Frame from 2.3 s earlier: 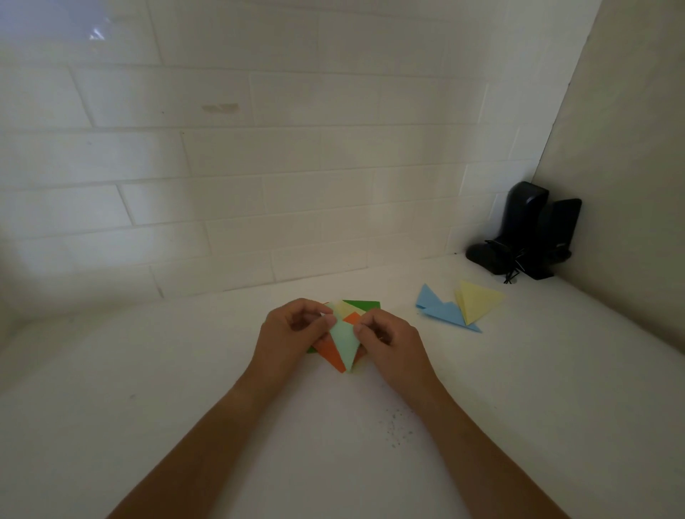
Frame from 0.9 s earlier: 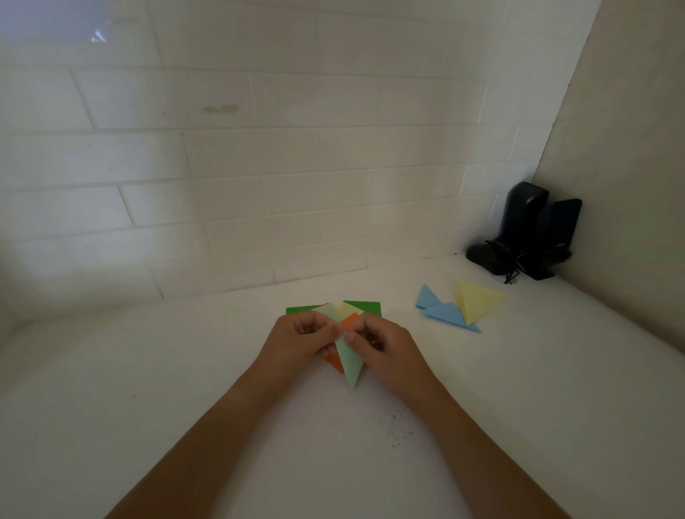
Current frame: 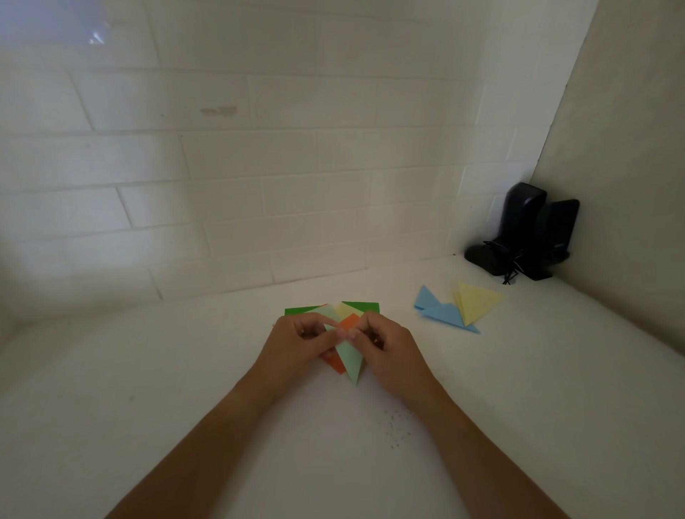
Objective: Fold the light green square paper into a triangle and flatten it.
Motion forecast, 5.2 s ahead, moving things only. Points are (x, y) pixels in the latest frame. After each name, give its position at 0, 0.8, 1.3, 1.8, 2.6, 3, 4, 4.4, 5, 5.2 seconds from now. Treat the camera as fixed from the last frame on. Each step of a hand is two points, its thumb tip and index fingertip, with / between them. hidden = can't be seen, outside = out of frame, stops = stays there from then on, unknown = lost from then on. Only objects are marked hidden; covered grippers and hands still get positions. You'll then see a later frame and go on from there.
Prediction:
light green paper: (350, 354) (349, 323) (345, 323) (340, 321) (336, 324) (347, 320) (351, 349) (350, 346) (341, 360) (341, 360)
left hand: (341, 330)/(342, 333) (332, 327)/(326, 326) (342, 335)/(340, 347) (337, 333)/(330, 347) (341, 336)/(339, 346) (335, 329)/(336, 334) (346, 338)/(344, 346) (332, 327)/(332, 326) (341, 330)/(335, 324) (339, 331)/(334, 320)

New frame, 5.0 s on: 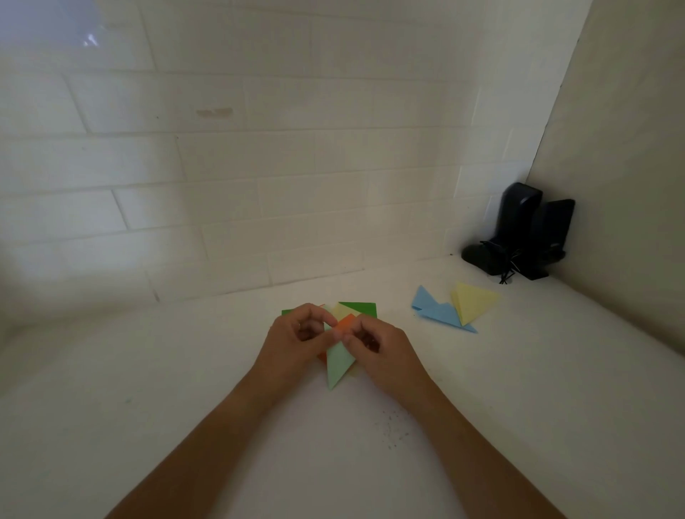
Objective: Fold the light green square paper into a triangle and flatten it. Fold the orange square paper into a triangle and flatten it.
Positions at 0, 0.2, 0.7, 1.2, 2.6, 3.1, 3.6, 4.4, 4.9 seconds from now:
light green paper: (338, 361) (338, 361) (335, 348) (339, 355) (438, 304) stops
orange paper: (341, 330) (341, 330) (341, 330) (341, 330) (344, 334) (344, 330) (364, 344) (342, 340) (344, 341)
left hand: (339, 331)/(333, 325) (337, 332)/(332, 322) (320, 322)/(313, 312) (329, 326)/(326, 316) (341, 351)/(330, 307) (343, 354)/(332, 303) (330, 334)/(333, 334) (308, 313)/(319, 318) (331, 325)/(329, 316)
right hand: (344, 334)/(343, 341) (344, 333)/(346, 342) (348, 331)/(353, 341) (350, 335)/(347, 337) (352, 344)/(346, 326) (348, 338)/(362, 313) (366, 324)/(365, 321) (350, 334)/(340, 323) (353, 323)/(352, 319)

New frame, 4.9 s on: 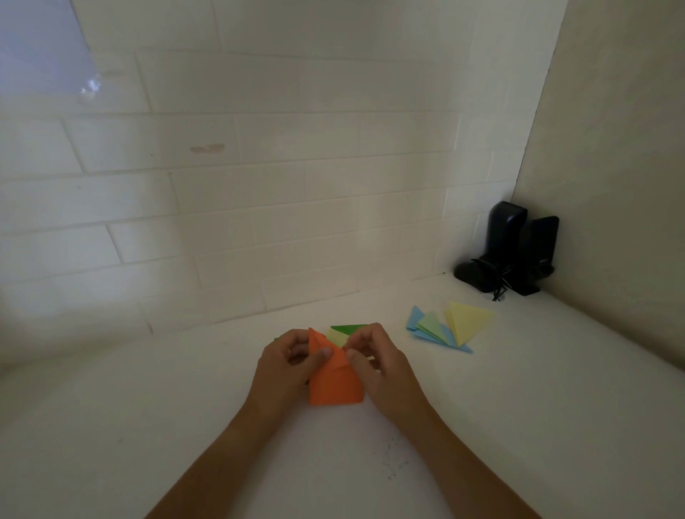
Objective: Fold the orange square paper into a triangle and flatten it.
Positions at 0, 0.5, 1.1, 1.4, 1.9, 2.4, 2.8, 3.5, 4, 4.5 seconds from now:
left hand: (326, 351)/(323, 342) (341, 356)/(328, 344) (336, 354)/(318, 340) (341, 357)/(342, 344) (342, 365)/(342, 341) (335, 358)/(341, 339) (331, 357)/(336, 346) (334, 358)/(342, 345) stops
right hand: (348, 348)/(347, 344) (336, 369)/(348, 376) (342, 356)/(346, 365) (347, 349)/(347, 348) (350, 351)/(352, 353) (348, 350)/(350, 354) (342, 355)/(351, 352) (349, 350)/(351, 352) (350, 347)/(349, 358) (358, 341)/(357, 358)

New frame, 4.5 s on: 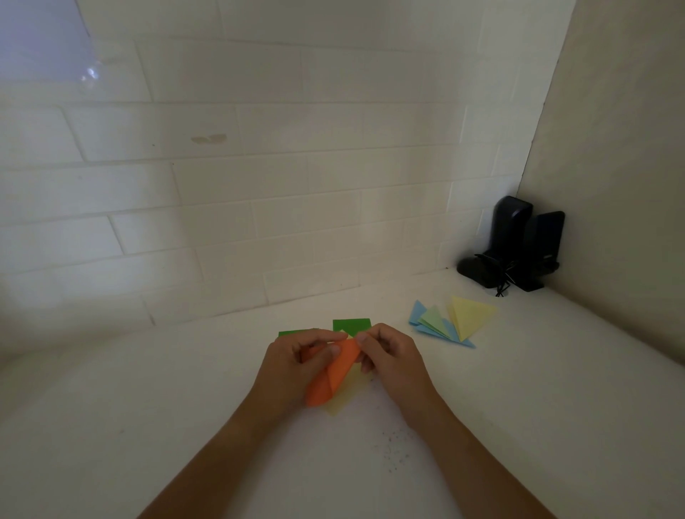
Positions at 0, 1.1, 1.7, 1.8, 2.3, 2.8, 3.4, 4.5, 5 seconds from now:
orange paper: (332, 371) (332, 369) (329, 366) (329, 366) (332, 372) (332, 372) (336, 366) (354, 385) (346, 372)
left hand: (333, 347)/(343, 335) (331, 349)/(344, 341) (326, 347)/(340, 339) (325, 347)/(341, 340) (331, 351)/(339, 346) (334, 350)/(344, 339) (325, 345)/(335, 334) (343, 364)/(352, 360) (333, 352)/(343, 348)
right hand: (360, 335)/(359, 352) (365, 329)/(365, 351) (366, 341)/(356, 339) (365, 340)/(357, 340) (364, 335)/(364, 351) (356, 336)/(358, 355) (349, 338)/(354, 361) (367, 333)/(374, 355) (359, 333)/(365, 356)

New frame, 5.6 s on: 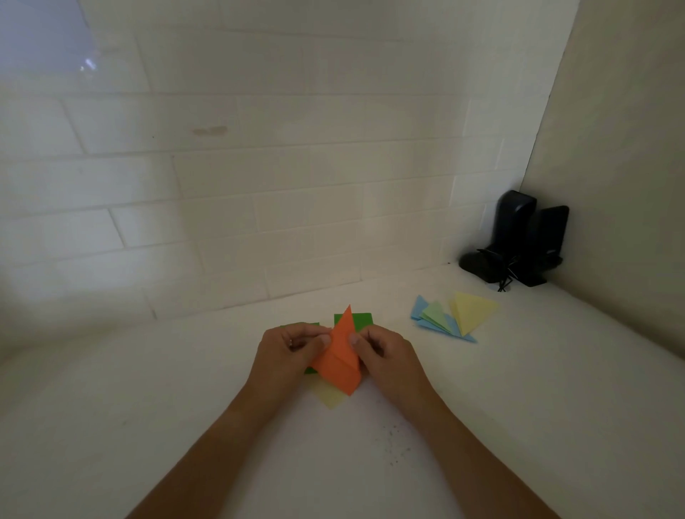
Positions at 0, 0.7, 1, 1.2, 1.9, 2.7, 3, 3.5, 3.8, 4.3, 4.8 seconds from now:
orange paper: (341, 356) (338, 350) (336, 347) (335, 346) (337, 377) (342, 378) (334, 364) (345, 366) (346, 367) (348, 371) (337, 346)
left hand: (326, 339)/(331, 334) (322, 336)/(327, 334) (318, 334)/(324, 331) (317, 333)/(323, 330) (331, 337)/(328, 350) (333, 337)/(336, 350) (321, 330)/(323, 341) (328, 347)/(336, 350) (330, 348)/(335, 351) (337, 355)/(346, 352) (332, 343)/(326, 352)
right hand: (351, 334)/(359, 356) (350, 336)/(362, 359) (350, 337)/(359, 354) (348, 340)/(354, 354) (338, 350)/(339, 359) (342, 345)/(343, 359) (345, 342)/(347, 356) (347, 342)/(350, 354) (348, 342)/(358, 356) (348, 342)/(350, 352) (342, 349)/(352, 357)

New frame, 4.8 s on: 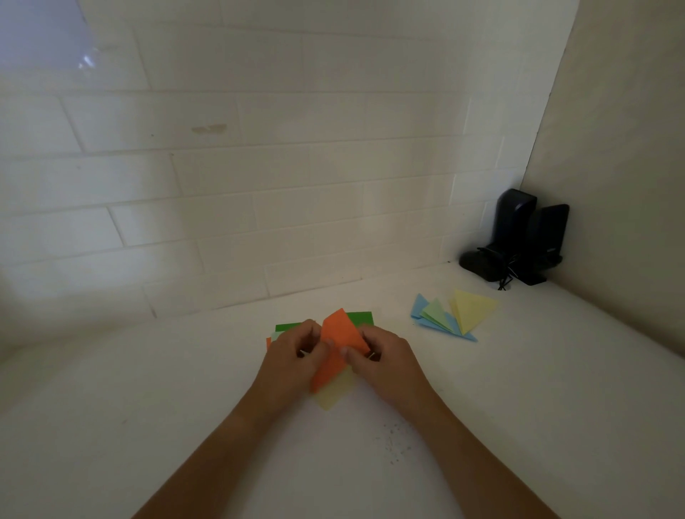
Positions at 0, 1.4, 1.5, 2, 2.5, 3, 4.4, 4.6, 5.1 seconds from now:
orange paper: (337, 345) (340, 352) (341, 353) (339, 365) (342, 371) (341, 378) (332, 359) (330, 358) (329, 350)
left hand: (332, 342)/(326, 350) (311, 323)/(328, 333) (321, 318)/(328, 336) (333, 340)/(327, 332) (334, 339)/(338, 345) (337, 343)/(342, 351) (336, 342)/(328, 359) (333, 340)/(327, 360) (336, 339)/(335, 355)
right hand: (342, 348)/(353, 356) (360, 339)/(345, 334) (361, 338)/(346, 333) (343, 341)/(353, 366) (346, 337)/(350, 360) (345, 340)/(347, 359) (348, 344)/(349, 354) stops

